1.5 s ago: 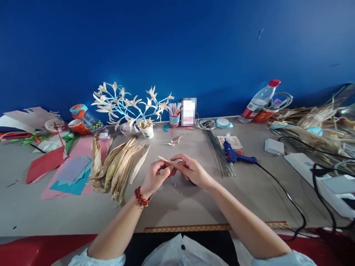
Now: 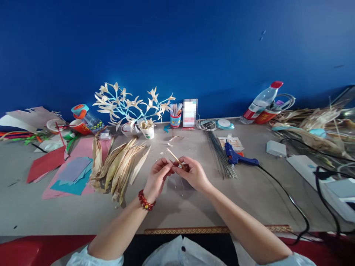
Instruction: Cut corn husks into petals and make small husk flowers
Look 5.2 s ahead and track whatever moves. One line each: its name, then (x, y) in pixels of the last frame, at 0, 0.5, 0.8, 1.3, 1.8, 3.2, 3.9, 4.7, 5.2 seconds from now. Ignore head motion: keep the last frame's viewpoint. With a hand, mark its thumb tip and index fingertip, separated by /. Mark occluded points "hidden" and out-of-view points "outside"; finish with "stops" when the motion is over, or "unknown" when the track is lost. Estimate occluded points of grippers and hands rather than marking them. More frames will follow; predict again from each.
thin wooden stick: (184, 166) (189, 163) (213, 148) (180, 167) (184, 167) (182, 168) (188, 167) (214, 146) (204, 159)
long narrow corn husk strip: (172, 167) (174, 166) (183, 157) (189, 151) (180, 185) (191, 150) (179, 177) (185, 145) (185, 157)
left hand: (172, 164)/(170, 166) (170, 165)/(172, 162) (168, 160)/(168, 156) (170, 162)/(169, 162) (173, 164)/(173, 166) (173, 165)/(173, 168) (174, 165)/(173, 167) (171, 164)/(170, 165) (178, 167)/(177, 168)
right hand: (173, 168)/(175, 168) (183, 168)/(183, 169) (205, 143)/(199, 146) (177, 166)/(172, 159) (178, 165)/(170, 161) (176, 166)/(169, 160) (180, 165)/(173, 156) (214, 144)/(214, 133) (177, 162)/(177, 168)

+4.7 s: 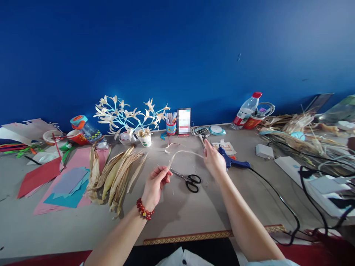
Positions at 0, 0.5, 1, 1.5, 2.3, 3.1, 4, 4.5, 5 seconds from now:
thin wooden stick: (207, 151) (198, 164) stops
black-handled scissors: (187, 180) (187, 180) (186, 180) (176, 170) (163, 175) (164, 173) (178, 162) (169, 171) (164, 176)
long narrow corn husk strip: (181, 151) (181, 163) (152, 161) (140, 166) (140, 167) (137, 166) (177, 207) (164, 196) (159, 195)
left hand: (168, 170)/(167, 171) (174, 173)/(174, 174) (165, 166)/(163, 168) (156, 162)/(159, 165) (156, 162)/(159, 164) (156, 162)/(157, 164) (171, 171)/(172, 171) (161, 166)/(163, 169) (160, 167)/(163, 169)
right hand: (207, 150)/(207, 140) (174, 168)/(174, 174) (195, 182)/(195, 180) (183, 174)/(184, 172) (168, 180)/(174, 181) (168, 179)/(173, 179) (175, 173)/(182, 167) (169, 177)/(176, 176) (165, 184)/(172, 181)

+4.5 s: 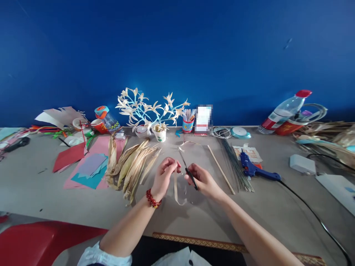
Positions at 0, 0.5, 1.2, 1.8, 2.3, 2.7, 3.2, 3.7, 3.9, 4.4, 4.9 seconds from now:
black-handled scissors: (187, 171) (182, 176) (182, 175) (186, 178) (186, 178) (190, 173) (192, 170) (198, 165) (193, 167) (185, 177) (184, 176)
long narrow corn husk strip: (176, 195) (172, 193) (165, 188) (157, 190) (154, 189) (152, 189) (168, 183) (174, 147) (173, 146) (168, 146) (171, 145)
left hand: (176, 164)/(178, 167) (175, 164)/(178, 167) (175, 165)/(176, 168) (176, 168)/(177, 171) (175, 170)/(173, 173) (177, 170)/(175, 172) (182, 171)/(183, 176) (187, 168)/(187, 171) (181, 165)/(181, 170) (175, 164)/(176, 168) (175, 166)/(176, 172)
right hand: (183, 176)/(190, 176) (178, 182)/(185, 181) (179, 183)/(187, 181) (183, 185)/(190, 182) (183, 186)/(191, 183) (185, 181)/(194, 178) (189, 179)/(194, 172) (188, 171)/(195, 170) (185, 172)/(192, 172) (181, 181)/(188, 181) (179, 184)/(186, 182)

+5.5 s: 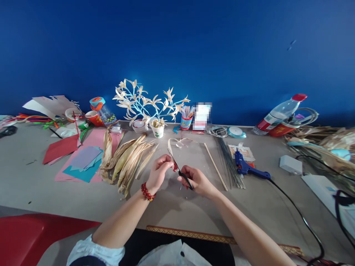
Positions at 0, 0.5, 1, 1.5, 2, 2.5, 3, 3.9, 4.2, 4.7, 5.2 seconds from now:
black-handled scissors: (181, 173) (181, 172) (185, 169) (190, 163) (189, 165) (183, 170) (183, 171) (185, 172) (185, 172) (187, 171) (195, 162)
long narrow corn husk strip: (170, 143) (173, 140) (166, 145) (164, 147) (163, 145) (162, 145) (162, 145) (162, 145) (162, 145) (162, 145) (164, 150)
left hand: (172, 163)/(171, 168) (172, 162)/(171, 168) (173, 164)/(173, 168) (182, 173)/(182, 174) (176, 159)/(175, 161) (171, 156)/(169, 158) (171, 156)/(170, 158) (173, 157)/(172, 160) (173, 157)/(173, 159) (172, 156)/(172, 159) (182, 166)/(181, 169)
right hand: (177, 180)/(184, 179) (178, 179)/(185, 179) (181, 174)/(190, 176) (184, 175)/(190, 169) (185, 171)/(189, 171) (180, 177)/(187, 176) (180, 177)/(187, 177) (180, 180)/(191, 179) (181, 180)/(192, 178) (182, 178)/(193, 177) (185, 170)/(190, 165)

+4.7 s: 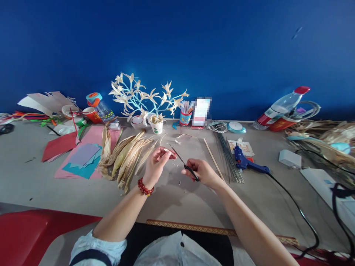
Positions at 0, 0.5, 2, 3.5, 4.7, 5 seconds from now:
black-handled scissors: (186, 166) (194, 157) (187, 162) (181, 166) (177, 165) (177, 165)
small corn husk petal: hidden hidden (175, 160) (168, 154) stops
left hand: (171, 152)/(171, 154) (181, 161)/(180, 164) (176, 161)/(175, 166) (172, 154)/(171, 155) stops
right hand: (181, 173)/(192, 172) (184, 165)/(189, 160) (181, 169)/(190, 168) (177, 172)/(185, 173) (171, 172)/(178, 173) (171, 172)/(179, 173)

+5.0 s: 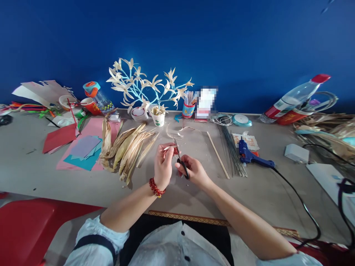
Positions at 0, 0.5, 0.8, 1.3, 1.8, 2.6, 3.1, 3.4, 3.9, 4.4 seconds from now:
black-handled scissors: (180, 159) (182, 159) (185, 159) (185, 160) (186, 161) (193, 156) (192, 160) (193, 162) (192, 163) (189, 171)
small corn husk petal: (169, 148) (169, 147) (170, 146) (170, 146) (170, 146) (173, 148) (176, 152) (180, 154) (181, 154) (185, 155)
left hand: (172, 147)/(174, 147) (172, 146)/(174, 147) (174, 147)/(173, 149) (175, 148)/(174, 149) (175, 147)/(174, 149) (177, 149)/(177, 151) (181, 154)/(181, 157) (183, 154)/(183, 158) (183, 154)/(182, 157) (186, 157)/(186, 158)
right hand: (174, 165)/(181, 167) (176, 165)/(185, 167) (181, 167)/(188, 167) (181, 168)/(190, 167) (181, 168)/(191, 168) (191, 160)/(202, 162) (189, 164)/(198, 161) (194, 167)/(198, 162) (195, 168)/(196, 165) (190, 157)/(191, 161)

